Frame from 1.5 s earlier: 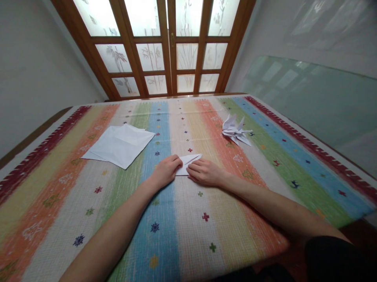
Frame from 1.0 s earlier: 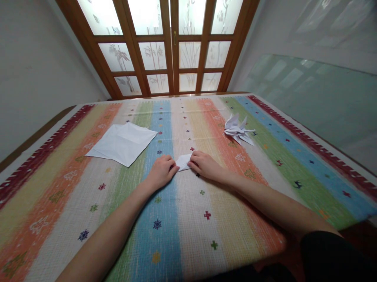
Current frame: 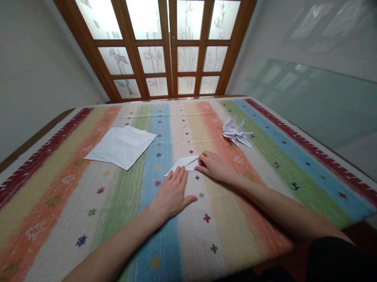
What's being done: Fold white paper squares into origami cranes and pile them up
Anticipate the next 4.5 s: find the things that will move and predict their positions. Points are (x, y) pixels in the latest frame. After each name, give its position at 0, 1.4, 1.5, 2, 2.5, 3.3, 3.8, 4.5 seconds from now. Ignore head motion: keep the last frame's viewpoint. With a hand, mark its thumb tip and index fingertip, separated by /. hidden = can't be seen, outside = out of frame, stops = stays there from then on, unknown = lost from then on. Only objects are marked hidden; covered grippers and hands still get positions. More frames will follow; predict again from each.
partly folded white paper crane: (185, 164) (186, 165) (187, 164) (182, 168) (182, 168) (183, 168) (192, 162) (186, 149)
left hand: (196, 196)/(188, 171) (194, 193)/(186, 172) (195, 193)/(186, 172) (178, 196)/(176, 182) (171, 171)/(171, 173) (186, 198)/(181, 175) (187, 163)/(186, 160) (180, 151)/(177, 152)
right hand: (195, 167)/(200, 165) (193, 164)/(187, 165) (194, 161)/(187, 160) (186, 172)/(178, 168) (184, 168)/(177, 167) (187, 167)/(181, 167) (203, 155)/(199, 150) (183, 157)/(187, 150)

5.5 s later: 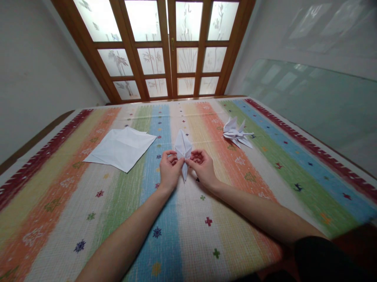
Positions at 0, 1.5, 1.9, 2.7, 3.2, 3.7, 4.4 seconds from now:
partly folded white paper crane: (184, 152) (184, 148) (184, 148) (179, 150) (179, 153) (172, 153) (177, 175)
left hand: (185, 158)/(175, 154) (183, 159)/(182, 163) (186, 159)/(188, 162) (185, 156)/(182, 156) (186, 157)/(183, 157) (180, 155)/(177, 156) (183, 164)/(182, 159)
right hand: (186, 159)/(192, 155) (186, 160)/(190, 164) (186, 161)/(185, 164) (187, 158)/(184, 157) (184, 154)/(188, 157) (179, 163)/(185, 165) (189, 165)/(191, 166)

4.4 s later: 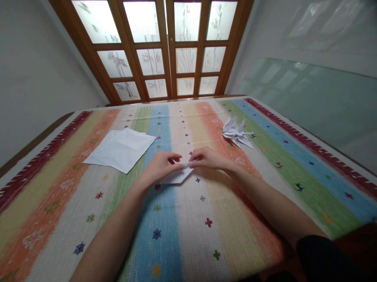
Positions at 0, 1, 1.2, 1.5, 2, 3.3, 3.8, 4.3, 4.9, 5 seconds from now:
partly folded white paper crane: (177, 175) (184, 165) (183, 168) (181, 170) (180, 172) (180, 177) (181, 170) (180, 168) (181, 177) (181, 178)
left hand: (183, 164)/(182, 160) (184, 158)/(179, 150) (185, 156)/(181, 152) (184, 154)/(183, 157) (184, 155)/(182, 161) (185, 159)/(185, 165) (184, 160)/(187, 163) (185, 160)/(185, 166) (189, 162)/(188, 166) (190, 162)/(188, 166)
right hand: (188, 166)/(190, 166) (184, 156)/(186, 156) (183, 158)/(184, 158) (181, 159)/(184, 159) (183, 157)/(186, 154) (181, 160)/(182, 157) (183, 157)/(182, 157) (185, 155)/(184, 155) (187, 151)/(187, 154) (188, 151)/(188, 154)

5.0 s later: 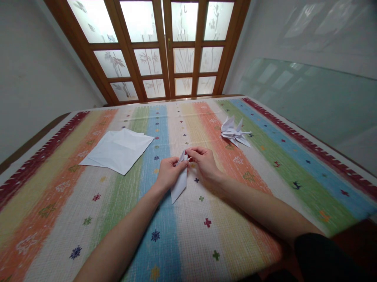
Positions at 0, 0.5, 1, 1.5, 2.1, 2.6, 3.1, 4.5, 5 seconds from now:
partly folded white paper crane: (180, 179) (179, 179) (180, 184) (183, 185) (181, 172) (180, 164) (183, 162) (183, 165) (183, 165)
left hand: (189, 162)/(187, 167) (189, 160)/(189, 166) (188, 163)/(191, 167) (187, 163)/(182, 174) (171, 153)/(170, 162) (177, 155)/(171, 151) (174, 164)/(178, 155) (183, 158)/(173, 158) (185, 161)/(174, 156)
right hand: (187, 151)/(187, 154) (183, 159)/(183, 158) (182, 159)/(187, 160) (184, 154)/(186, 158) (179, 164)/(184, 161) (188, 159)/(183, 156) (190, 161)/(186, 155) (183, 160)/(190, 158) (184, 160)/(188, 152)

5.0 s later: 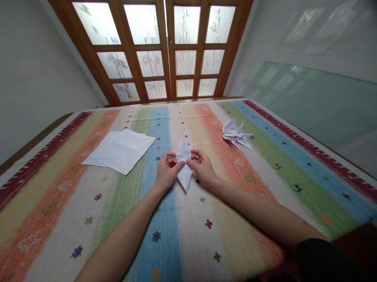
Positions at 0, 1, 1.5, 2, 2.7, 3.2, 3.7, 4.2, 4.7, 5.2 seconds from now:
partly folded white paper crane: (184, 166) (186, 157) (179, 159) (183, 167) (184, 154) (186, 151) (185, 152) (185, 155) (179, 158) (183, 158)
left hand: (186, 162)/(176, 157) (186, 161)/(178, 156) (177, 153)/(177, 157) (182, 160)/(177, 156) (185, 166)/(183, 158) (184, 162)/(183, 154) (183, 159)/(181, 162) (182, 159)/(176, 160) (181, 158)/(182, 163) (183, 161)/(183, 165)
right hand: (186, 161)/(190, 153) (188, 156)/(191, 158) (189, 164)/(178, 156) (187, 165)/(182, 165) (188, 158)/(189, 157) (188, 158)/(190, 155) (185, 160)/(190, 159) (188, 158)/(191, 155) (184, 168)/(187, 162) (186, 162)/(188, 162)

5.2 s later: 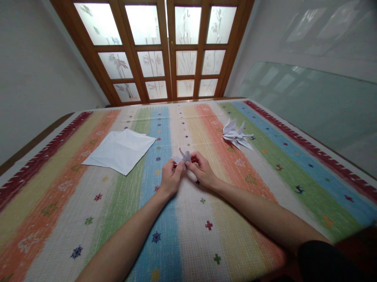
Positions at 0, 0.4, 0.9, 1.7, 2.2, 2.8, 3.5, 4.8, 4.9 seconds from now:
partly folded white paper crane: (183, 159) (181, 160) (185, 159) (181, 158) (186, 154) (179, 169) (186, 164) (184, 159) (185, 158)
left hand: (183, 161)/(183, 166) (177, 160)/(167, 149) (181, 159)/(177, 157) (176, 156)/(175, 157) (169, 154)/(169, 156) (163, 152)/(164, 157) (182, 160)/(178, 160) (187, 163)/(178, 167) (185, 162)/(180, 167)
right hand: (186, 162)/(188, 162) (182, 168)/(189, 157) (186, 165)/(191, 153) (185, 166)/(184, 151) (194, 153)/(198, 144) (181, 172)/(182, 165) (189, 156)/(191, 159) (188, 160)/(187, 161) (189, 159)/(188, 161)

